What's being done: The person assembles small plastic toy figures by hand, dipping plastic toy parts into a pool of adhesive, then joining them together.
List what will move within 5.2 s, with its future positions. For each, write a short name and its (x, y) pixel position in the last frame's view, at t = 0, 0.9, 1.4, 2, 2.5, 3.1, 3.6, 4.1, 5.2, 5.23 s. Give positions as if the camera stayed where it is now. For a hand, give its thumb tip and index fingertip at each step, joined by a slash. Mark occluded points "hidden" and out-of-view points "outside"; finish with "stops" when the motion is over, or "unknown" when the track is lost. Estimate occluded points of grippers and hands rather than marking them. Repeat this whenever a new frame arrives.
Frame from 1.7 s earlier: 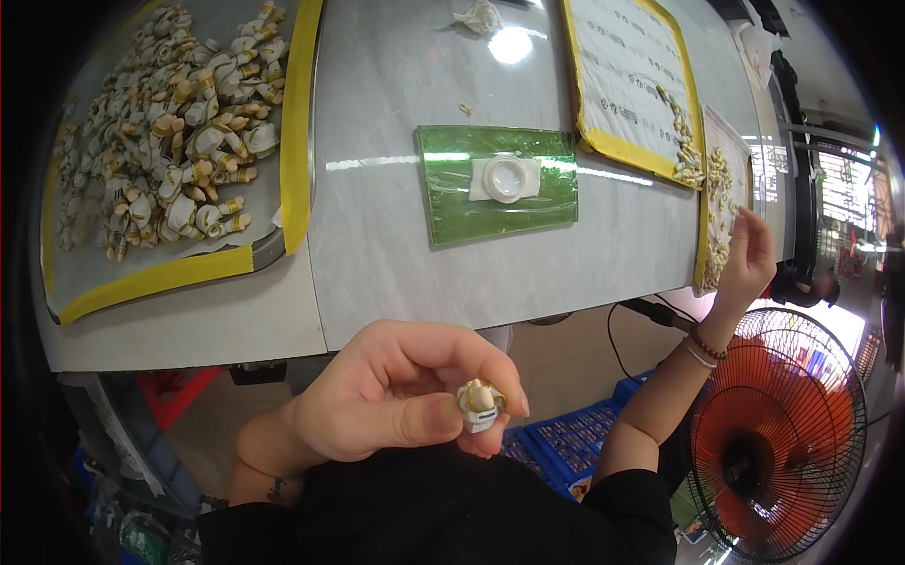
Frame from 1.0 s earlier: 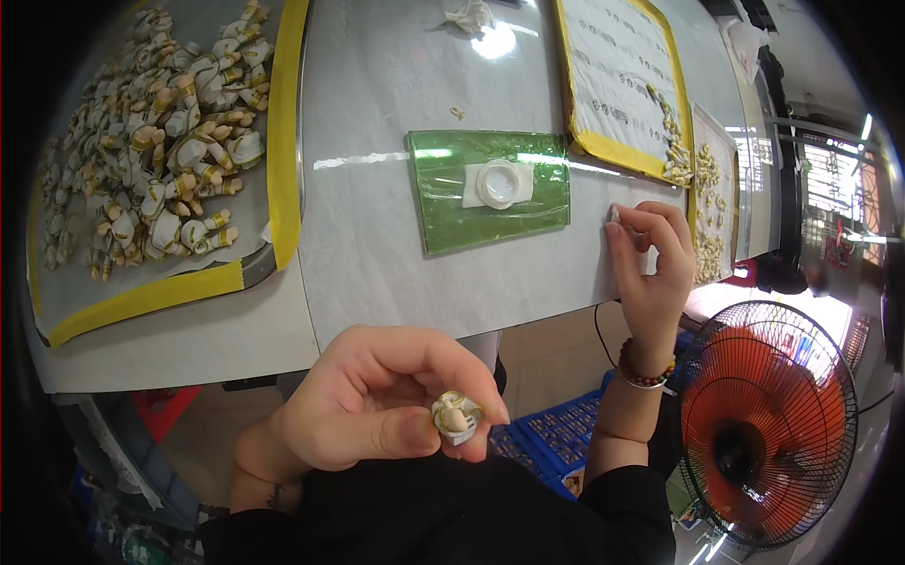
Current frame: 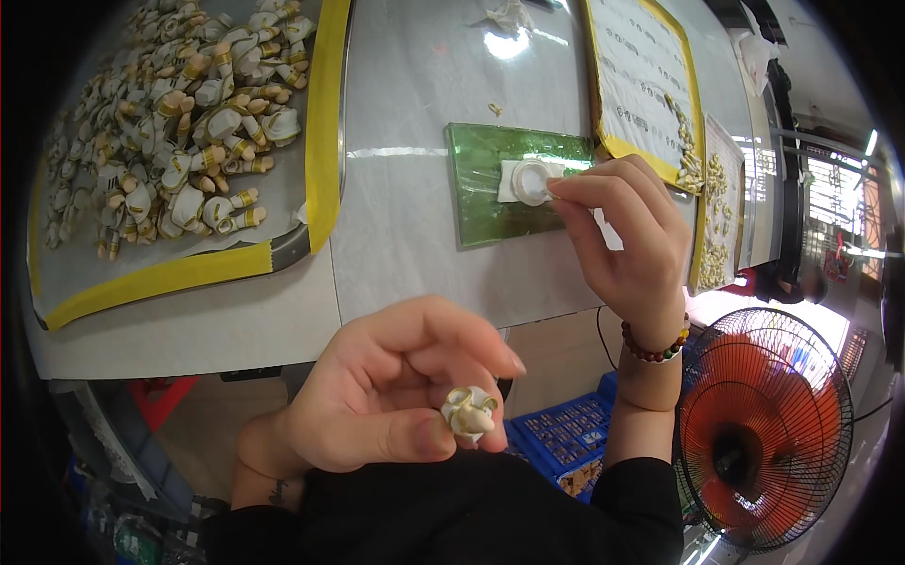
white and gold toy torso: (470, 414) (502, 391) (501, 386) (512, 416) (514, 388) (508, 429) (382, 323) hidden hidden hidden
white and gold toy arm: (550, 189) (543, 392) (531, 380) (532, 404) (529, 398) (519, 445) (400, 330) hidden hidden hidden
left hand: (465, 441)/(481, 376) (470, 415)/(508, 362) (508, 422)/(489, 358) (515, 426)/(515, 382) (495, 414)/(493, 349) (511, 451)/(498, 420) (383, 338)/(353, 311) unknown
right hand: (570, 198)/(567, 188) (520, 371)/(577, 382) (512, 381)/(571, 384) (517, 407)/(553, 396) (505, 388)/(545, 361) (501, 415)/(534, 412) (494, 400)/(523, 363) (574, 341)/(591, 309) (684, 166)/(677, 137) (674, 178)/(669, 151)

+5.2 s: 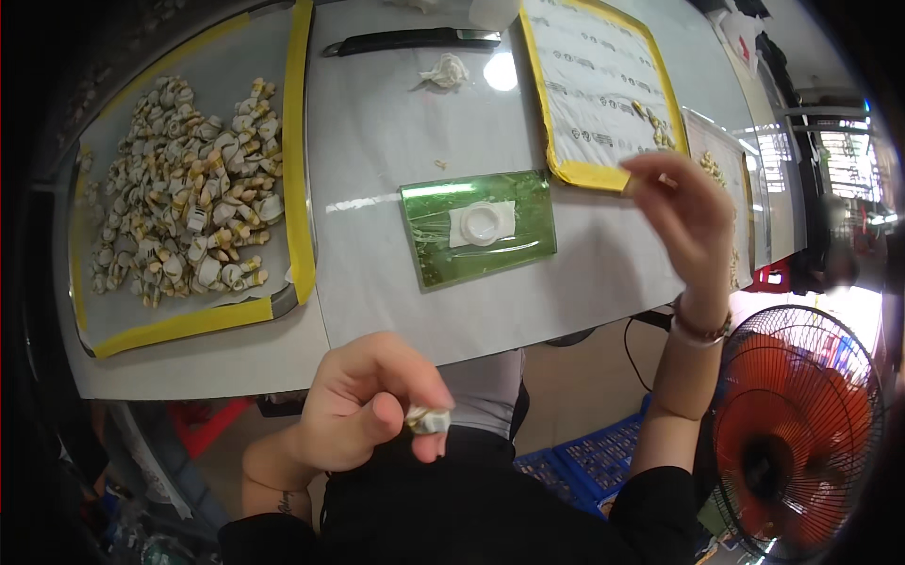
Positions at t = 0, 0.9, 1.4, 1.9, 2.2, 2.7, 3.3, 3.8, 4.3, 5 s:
white and gold toy torso: (428, 421) (414, 422) (462, 423) (474, 432) (476, 423) (464, 412) (424, 423) (399, 428) (389, 423) (439, 430)
white and gold toy arm: hidden (507, 238) (478, 413) (483, 416) (481, 406) (482, 400) (433, 426) (400, 443) (394, 437) (452, 458)
white and gold toy arm: hidden hidden hidden hidden hidden hidden hidden (517, 232) (496, 224) (479, 433)
left hand: (400, 439)/(436, 394) (388, 467)/(442, 406) (431, 415)/(475, 417) (459, 410)/(473, 426) (453, 404)/(490, 416) (418, 392)/(509, 413) (389, 422)/(452, 432) (362, 443)/(435, 425) (331, 436)/(435, 410) (440, 467)/(435, 401)
right hand: (642, 190)/(628, 163) (534, 250)/(527, 242) (479, 414)/(488, 396) (482, 424)/(498, 405) (488, 421)/(505, 393) (726, 227)/(727, 207) (742, 215)/(743, 210) (545, 243)/(534, 229) (530, 231)/(520, 221) (477, 432)/(482, 422)

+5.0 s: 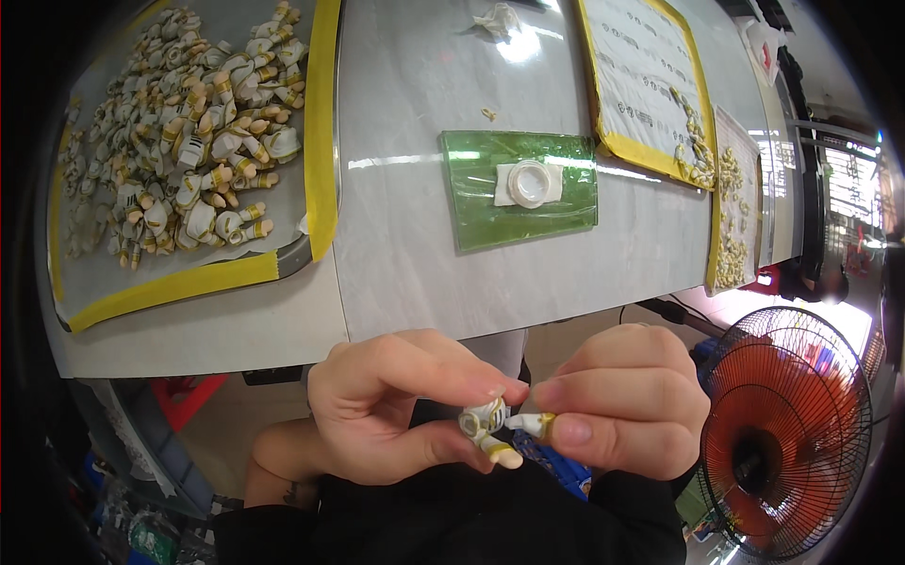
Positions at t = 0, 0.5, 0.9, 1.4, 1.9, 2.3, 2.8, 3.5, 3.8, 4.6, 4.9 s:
white and gold toy torso: (484, 421) (494, 428) (493, 431) (508, 437) (502, 411) (504, 419) (514, 424) (505, 426) (514, 422) (509, 442) (514, 445)
white and gold toy arm: (499, 452) (516, 451) (521, 448) (538, 455) (517, 442) (526, 452) (529, 457) (523, 455) (504, 447) (489, 482) (495, 486)
white and gold toy arm: (533, 424) (523, 420) (519, 416) (538, 423) (573, 419) (536, 427) (532, 430) (524, 428) (531, 438) (522, 468) (526, 471)
left hand: (481, 462)/(483, 388) (496, 459)/(497, 405) (505, 437)/(495, 391) (516, 455)/(499, 407) (509, 452)/(479, 388) (517, 458)/(493, 403) (475, 434)/(515, 410) (492, 450)/(507, 407) (502, 455)/(505, 393) (517, 466)/(509, 443) (519, 465)/(515, 448)
right hand: (523, 420)/(545, 413) (520, 414)/(541, 418) (513, 414)/(539, 412) (524, 418)/(559, 413) (548, 412)/(590, 403) (521, 417)/(554, 421) (519, 430)/(548, 420) (518, 435)/(537, 426) (500, 418)/(541, 392) (511, 438)/(538, 432) (515, 440)/(537, 430)

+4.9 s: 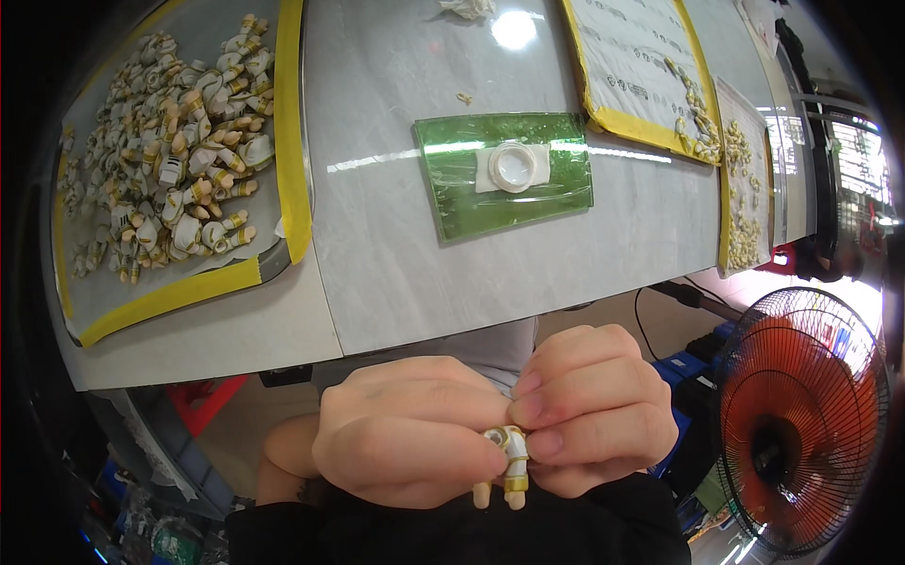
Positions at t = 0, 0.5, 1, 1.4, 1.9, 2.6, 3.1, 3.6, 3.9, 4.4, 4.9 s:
white and gold toy torso: (503, 448) (507, 438) (505, 405) (500, 390) (517, 449) (527, 439) (517, 409) (519, 432) (542, 456) (557, 452) (534, 422)
white and gold toy arm: (482, 492) (486, 477) (477, 404) (475, 387) (499, 497) (509, 489) (518, 389) (514, 450) (539, 483) (560, 475) hidden
white and gold toy arm: (516, 476) (522, 465) (517, 419) (515, 399) (534, 476) (545, 471) (546, 412) (536, 450) (555, 466) (573, 460) (537, 445)
left hand: (510, 469)/(500, 452) (517, 456)/(503, 435) (507, 439)/(482, 370) (505, 424)/(480, 354) (527, 456)/(515, 455) (540, 450)/(525, 443) (528, 489)/(527, 377) (520, 450)/(522, 377) (519, 464)/(550, 424) (542, 477)/(520, 426) (530, 445)/(532, 396)
right hand: (507, 441)/(525, 433) (506, 433)/(522, 427) (514, 438)/(527, 396) (510, 407)/(523, 386) (517, 443)/(531, 434) (510, 450)/(536, 437) (530, 430)/(569, 391) (499, 423)/(540, 411) (516, 445)/(548, 444) (519, 444)/(553, 440) (532, 446)/(577, 423)

